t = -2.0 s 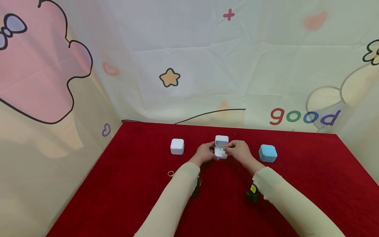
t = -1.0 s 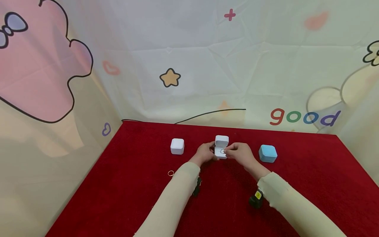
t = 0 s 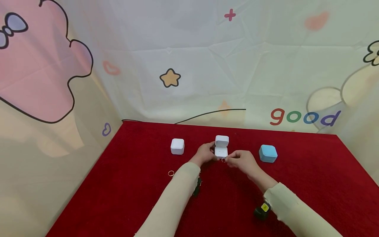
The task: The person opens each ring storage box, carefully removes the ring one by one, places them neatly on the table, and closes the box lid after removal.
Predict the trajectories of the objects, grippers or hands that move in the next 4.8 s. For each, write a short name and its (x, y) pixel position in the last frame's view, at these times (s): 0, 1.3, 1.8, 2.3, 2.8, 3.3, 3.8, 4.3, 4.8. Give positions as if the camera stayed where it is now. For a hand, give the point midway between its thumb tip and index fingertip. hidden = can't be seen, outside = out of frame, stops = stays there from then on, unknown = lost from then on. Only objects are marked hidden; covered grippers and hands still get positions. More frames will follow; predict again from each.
silver ring: (224, 160) (223, 170) (223, 172) (221, 174) (221, 175) stops
right hand: (225, 158) (224, 167) (223, 168) (221, 170) (221, 172) stops

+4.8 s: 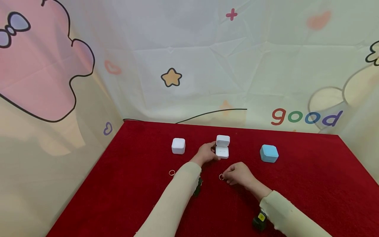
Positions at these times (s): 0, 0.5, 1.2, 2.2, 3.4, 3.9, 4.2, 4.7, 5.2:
right hand: (223, 173) (222, 174) (222, 173) (222, 173) (228, 154) (230, 148) (230, 145) (230, 141) (229, 137)

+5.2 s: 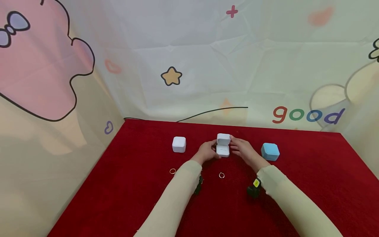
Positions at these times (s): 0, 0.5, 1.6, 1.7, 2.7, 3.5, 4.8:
right hand: (230, 136) (227, 134) (226, 136) (225, 136) (226, 140) (225, 142) (225, 144)

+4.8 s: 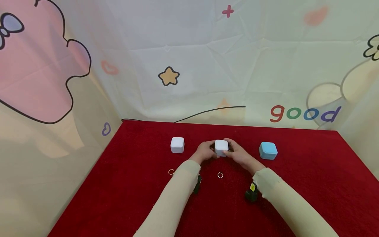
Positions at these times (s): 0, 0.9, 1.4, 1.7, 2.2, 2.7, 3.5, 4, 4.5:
left hand: (218, 147) (218, 147) (219, 147) (219, 147) (217, 145) (212, 142) (214, 136) (216, 133) (232, 134)
right hand: (223, 144) (223, 144) (223, 143) (224, 144) (228, 145) (238, 140) (249, 141) (258, 139) (268, 138)

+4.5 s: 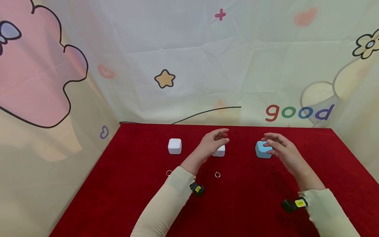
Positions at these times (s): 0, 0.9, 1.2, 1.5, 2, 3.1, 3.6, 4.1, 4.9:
left hand: (227, 134) (248, 141) (253, 143) (255, 144) (259, 146) unknown
right hand: (263, 137) (268, 136) (269, 137) (268, 138) (267, 142) (262, 144) stops

